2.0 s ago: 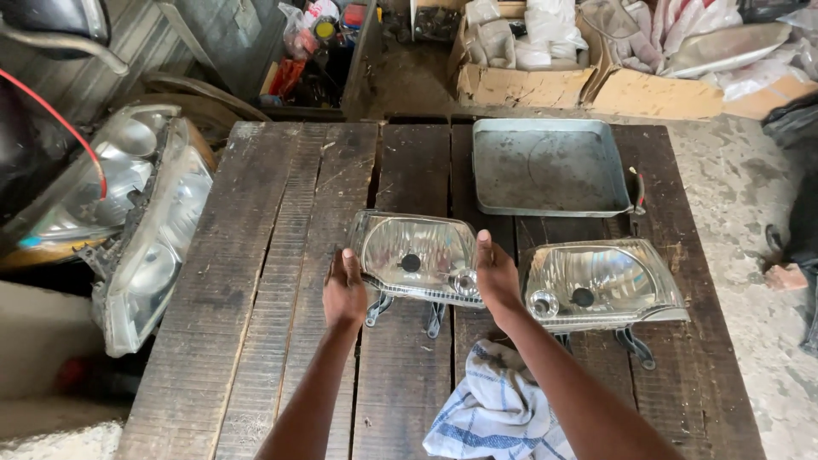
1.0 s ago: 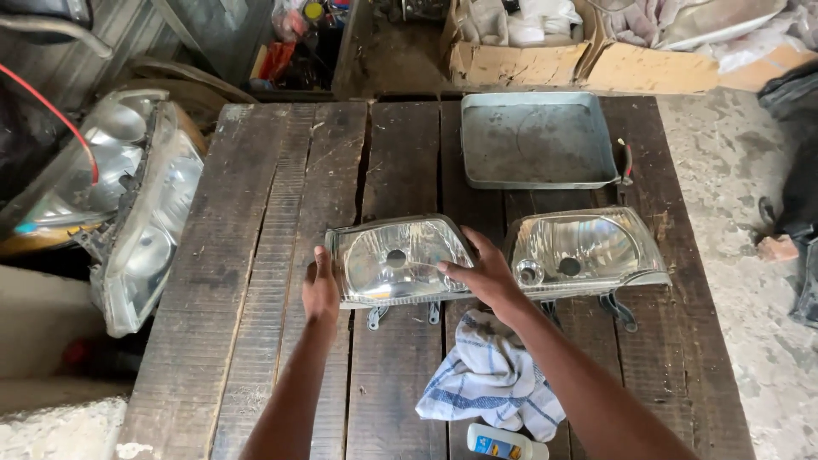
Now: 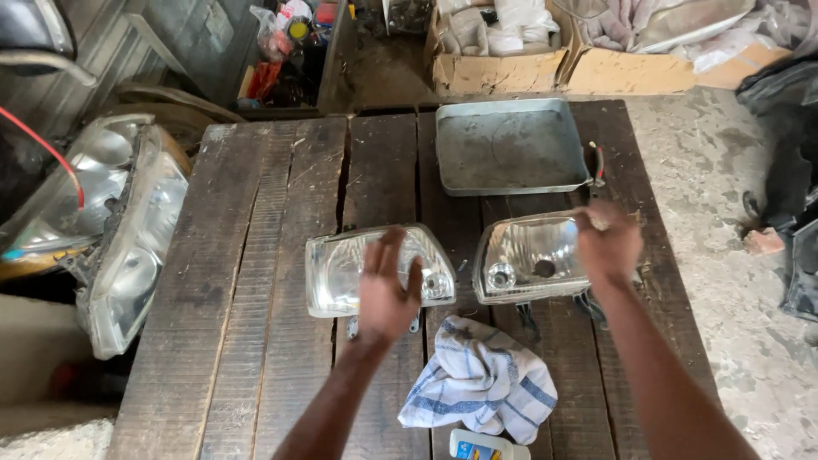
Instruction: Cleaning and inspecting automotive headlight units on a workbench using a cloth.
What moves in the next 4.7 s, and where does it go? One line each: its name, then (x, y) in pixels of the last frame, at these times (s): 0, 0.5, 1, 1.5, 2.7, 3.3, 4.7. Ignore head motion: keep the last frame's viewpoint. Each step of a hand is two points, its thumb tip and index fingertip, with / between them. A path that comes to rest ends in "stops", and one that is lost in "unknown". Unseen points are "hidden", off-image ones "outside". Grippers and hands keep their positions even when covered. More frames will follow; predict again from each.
left hand: (416, 258)/(409, 232) (503, 223)/(484, 252) (489, 208)/(479, 230) (505, 219)/(478, 228) (536, 241)/(490, 217) (535, 249)/(492, 216) (500, 207)/(492, 189)
right hand: (571, 212)/(581, 204) (631, 236)/(624, 264) (618, 230)/(614, 236) (623, 224)/(608, 239) (581, 236)/(612, 219) (580, 234)/(613, 219) (638, 235)/(626, 234)

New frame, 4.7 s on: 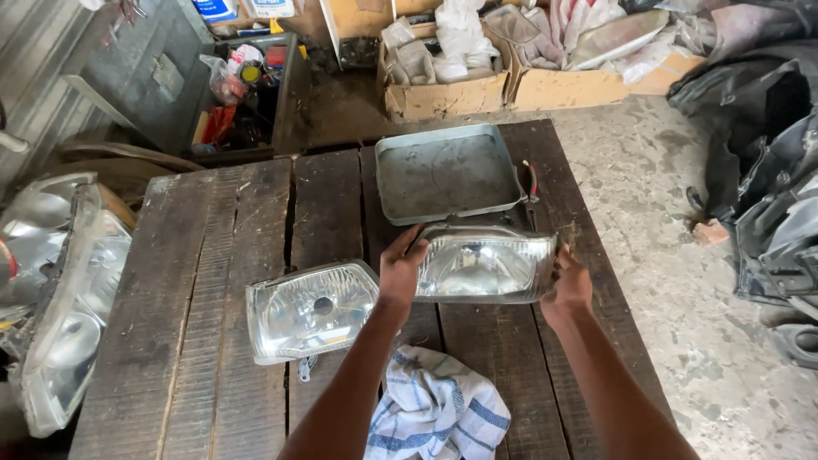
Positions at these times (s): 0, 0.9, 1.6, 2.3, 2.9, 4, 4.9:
clear car headlight unit: (482, 264) (470, 276) (479, 282) (478, 281) (471, 280) stops
left hand: (427, 238)/(421, 220) (439, 252)/(433, 233) (507, 253)/(478, 245) (503, 247)/(479, 246) (474, 228)/(460, 251) (500, 247)/(460, 227) (479, 256)/(467, 230)
right hand: (567, 249)/(559, 249) (547, 222)/(527, 225) (554, 244)/(542, 242) (554, 245)/(540, 238) (553, 247)/(538, 244) stops

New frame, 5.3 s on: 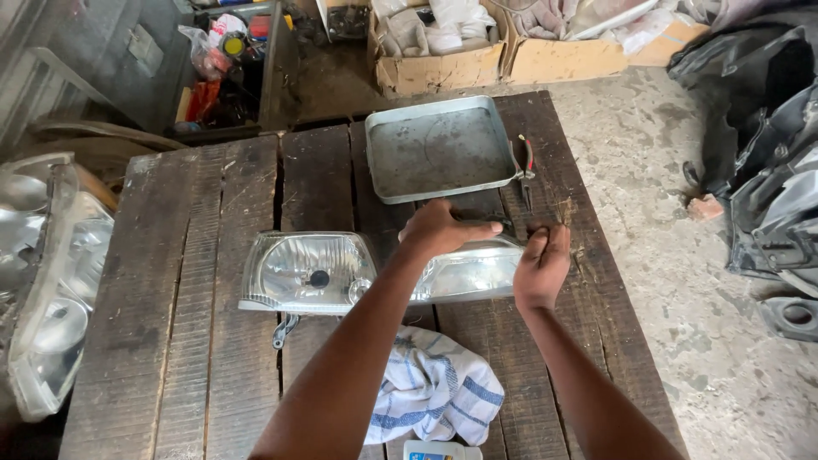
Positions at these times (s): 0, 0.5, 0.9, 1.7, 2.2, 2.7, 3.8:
left hand: (497, 236)/(472, 231) (513, 222)/(460, 216) (408, 200)/(408, 215) (456, 221)/(450, 222) stops
right hand: (551, 228)/(534, 230) (552, 226)/(533, 234) (551, 225)/(532, 227) (540, 221)/(525, 224) (505, 214)/(499, 206) (503, 203)/(498, 200) (504, 207)/(497, 202)

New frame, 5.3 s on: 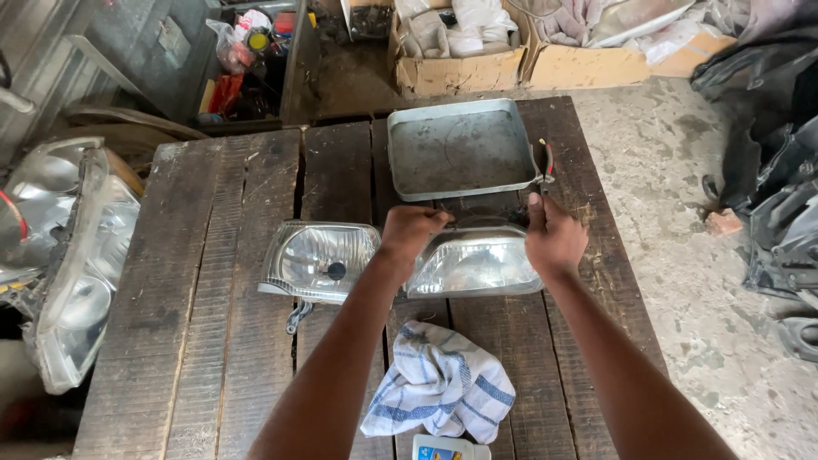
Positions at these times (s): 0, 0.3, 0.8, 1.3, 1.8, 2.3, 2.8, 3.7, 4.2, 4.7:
left hand: (450, 215)/(447, 214) (432, 210)/(431, 216) (451, 224)/(448, 216) (429, 202)/(446, 216) (438, 222)/(442, 216) (443, 235)/(447, 212) (433, 237)/(439, 215) (439, 213)/(442, 216) (422, 235)/(432, 218) (475, 238)/(458, 223)

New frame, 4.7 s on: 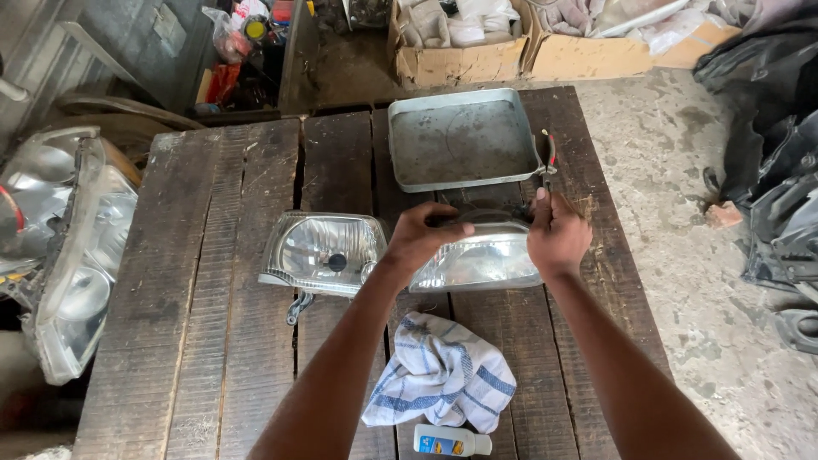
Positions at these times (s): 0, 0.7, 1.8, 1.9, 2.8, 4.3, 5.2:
clear car headlight unit: (476, 250) (493, 248) (484, 235) (484, 233) (473, 254) (472, 258) (474, 275)
left hand: (476, 228)/(459, 214) (506, 246)/(490, 205) (454, 211)/(445, 204) (441, 201)/(431, 194) (508, 253)/(475, 195) (507, 267)/(474, 198) (503, 267)/(470, 207)
right hand: (545, 190)/(538, 218) (571, 198)/(567, 202) (525, 161)/(526, 167) (537, 161)/(532, 165) (519, 184)/(501, 180) (524, 202)/(512, 183) (513, 230)/(503, 203)

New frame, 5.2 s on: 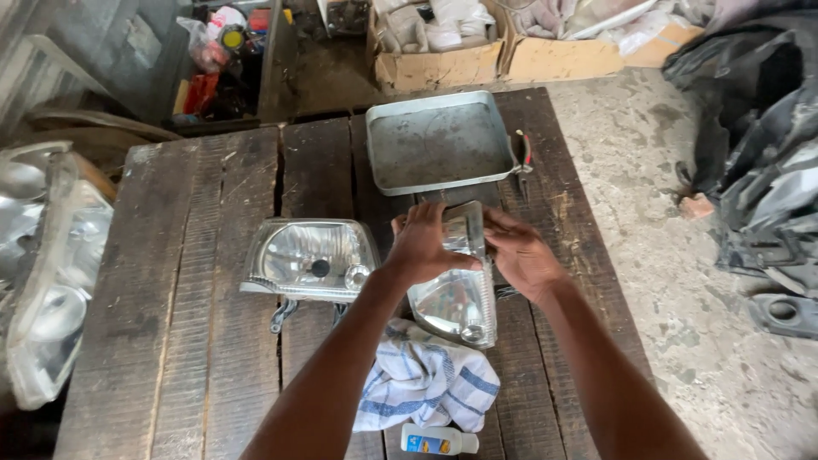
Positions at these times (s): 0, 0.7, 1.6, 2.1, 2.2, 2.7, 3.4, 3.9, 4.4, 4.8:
clear car headlight unit: (452, 275) (457, 275) (458, 278) (458, 278) (458, 278) (458, 277) (456, 265) (454, 240) (466, 249) (452, 249)
left hand: (480, 266)/(447, 208) (481, 266)/(445, 208) (479, 264)/(442, 208) (482, 267)/(445, 210) (483, 266)/(445, 210) (480, 263)/(441, 208) (483, 265)/(451, 203) (482, 238)/(462, 182) (489, 218)/(485, 200) (498, 205)/(470, 217)
right hand: (488, 229)/(478, 204) (479, 227)/(479, 228) (486, 223)/(481, 227) (482, 217)/(478, 232) (477, 219)/(474, 229) (475, 228)/(471, 234) (474, 225)/(471, 215) (494, 170)/(481, 185) (522, 179)/(492, 206) (498, 202)/(496, 207)

